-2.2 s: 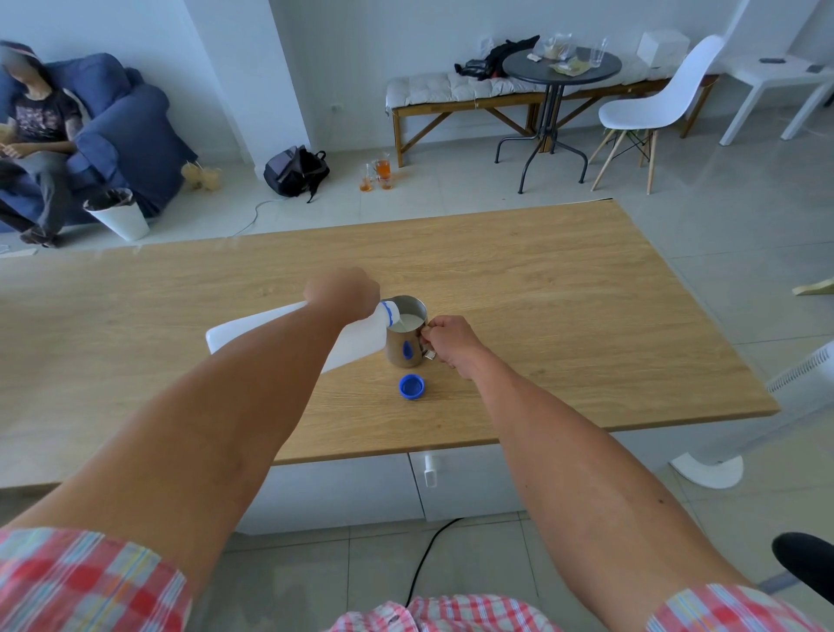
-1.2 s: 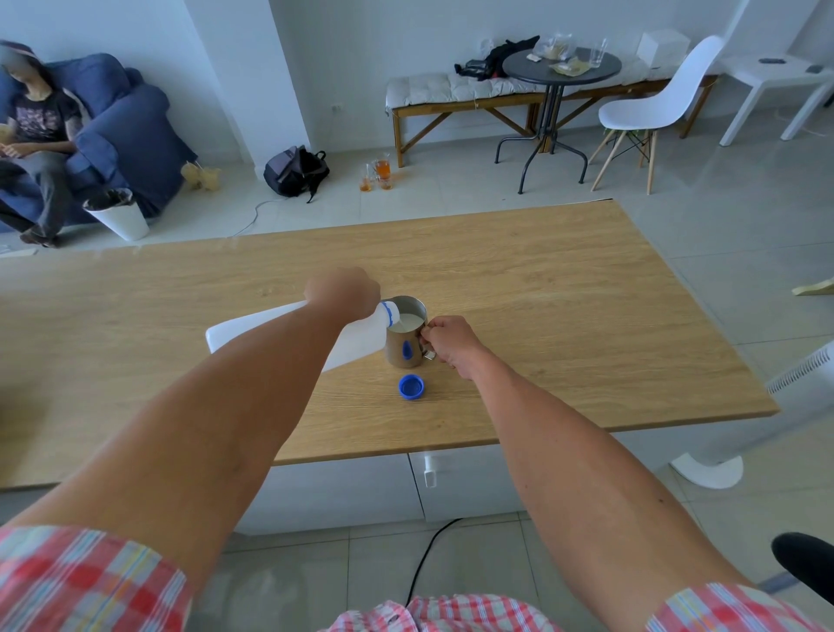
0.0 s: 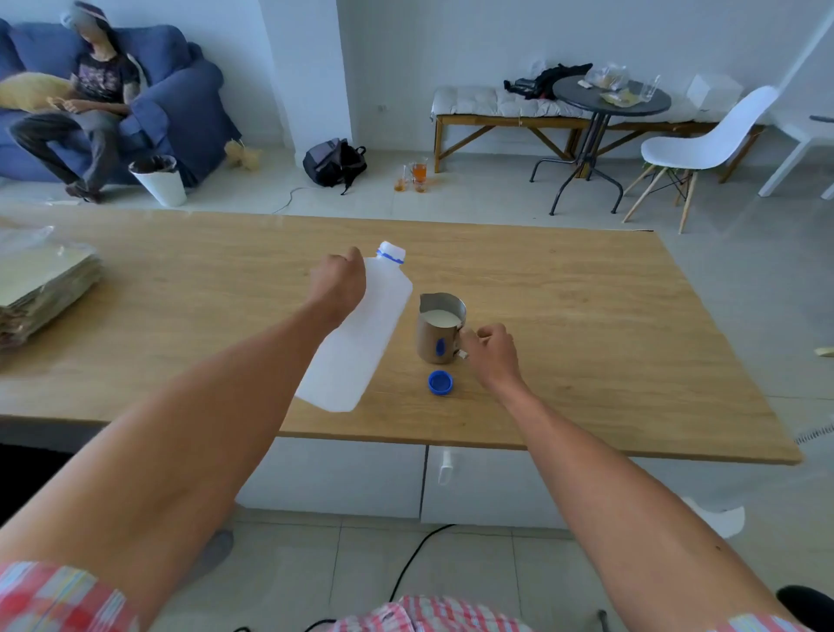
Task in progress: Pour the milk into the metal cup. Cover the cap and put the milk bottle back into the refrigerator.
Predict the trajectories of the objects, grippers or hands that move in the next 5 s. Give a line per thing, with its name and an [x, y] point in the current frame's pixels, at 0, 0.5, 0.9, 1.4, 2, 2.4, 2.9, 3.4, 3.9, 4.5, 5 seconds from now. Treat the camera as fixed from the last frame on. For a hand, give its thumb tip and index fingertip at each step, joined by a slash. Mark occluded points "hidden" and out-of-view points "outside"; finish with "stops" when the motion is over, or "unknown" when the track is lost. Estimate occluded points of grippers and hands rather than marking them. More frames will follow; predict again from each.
white plastic milk bottle: [357, 334] [364, 314] [364, 320] [366, 323] [365, 323] [367, 323] [367, 324] [368, 325] [349, 329] [352, 329] [307, 369]
blue bottle cap: [440, 382] [440, 381] [430, 353] [357, 253] [354, 256] [351, 255] [352, 257] [353, 258] [344, 267] [338, 257] [266, 296]
left hand: [347, 256]/[348, 276] [327, 288]/[332, 305] [330, 298]/[336, 318] [326, 296]/[331, 315] [328, 297]/[328, 313] [324, 295]/[331, 316] [322, 297]/[333, 315] [325, 296]/[338, 315] [310, 302]/[306, 319] [310, 299]/[300, 318] [246, 353]/[261, 375]
right hand: [466, 328]/[474, 338] [424, 387]/[441, 382] [419, 355]/[418, 338] [349, 272]/[369, 253] [375, 264]/[335, 257] [333, 262]/[365, 246] [333, 252]/[377, 264] [328, 251]/[383, 271] [404, 322]/[392, 346] [392, 330]/[375, 346] [347, 356]/[331, 386]

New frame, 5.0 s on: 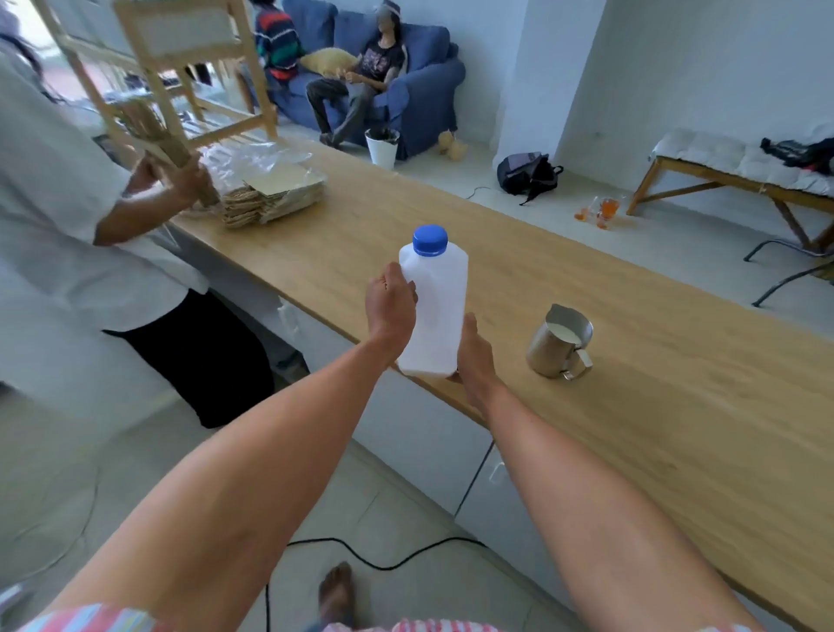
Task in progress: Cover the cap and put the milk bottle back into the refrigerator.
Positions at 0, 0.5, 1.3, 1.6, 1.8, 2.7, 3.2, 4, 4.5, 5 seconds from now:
white plastic milk bottle: [433, 308] [241, 357] outside hidden hidden hidden hidden hidden hidden hidden
blue bottle cap: [430, 238] [204, 278] outside hidden hidden hidden hidden hidden hidden hidden
left hand: [397, 275]/[401, 294] [176, 329]/[202, 354] outside unknown
right hand: [465, 320]/[441, 338] [285, 341]/[272, 364] outside outside unknown

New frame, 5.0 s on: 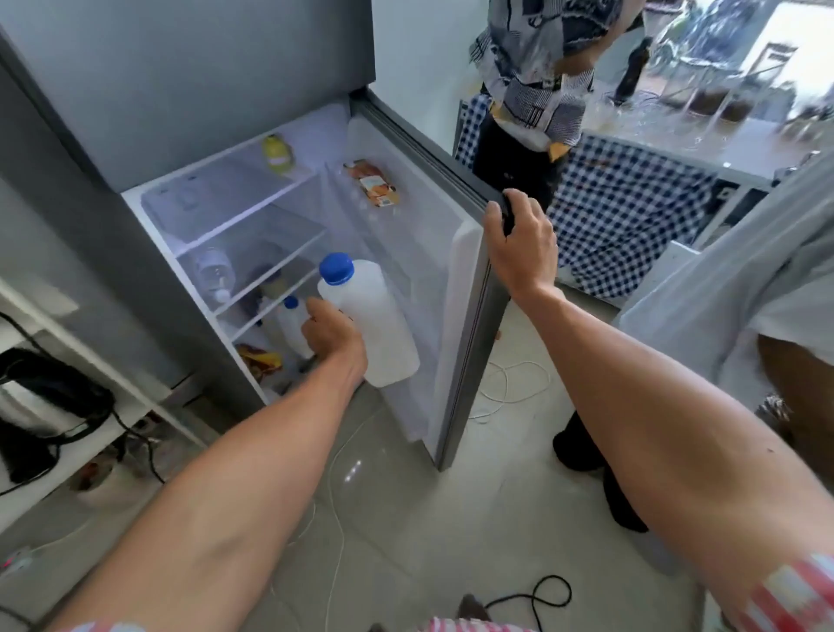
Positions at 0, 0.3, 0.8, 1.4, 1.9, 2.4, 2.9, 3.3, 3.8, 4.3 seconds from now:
white plastic milk bottle: [369, 323] [389, 313] [406, 316] [418, 318] [398, 324] hidden hidden hidden hidden hidden
blue bottle cap: [336, 268] [339, 286] [377, 289] [412, 282] [396, 283] hidden hidden hidden hidden hidden
gray lower refrigerator door: [437, 287] [437, 272] [438, 256] [434, 259] [413, 277] [361, 302] [339, 290] [347, 266] [334, 259] [326, 258]
left hand: [320, 305]/[338, 310] [336, 315]/[355, 303] [368, 318]/[390, 316] [393, 312]/[410, 319] [343, 291]/[357, 296] [276, 275]/[290, 289] [201, 255]/[228, 272] [191, 219]/[170, 214] [234, 217]/[187, 197] [207, 213]/[171, 190]
right hand: [497, 203]/[504, 196] [500, 206]/[507, 200] [501, 208]/[509, 203] [490, 211]/[498, 206] [457, 217]/[471, 214] [346, 253]/[371, 227] [312, 212]/[307, 195] [283, 222]/[273, 188] [265, 213]/[241, 172] [260, 213]/[227, 164]

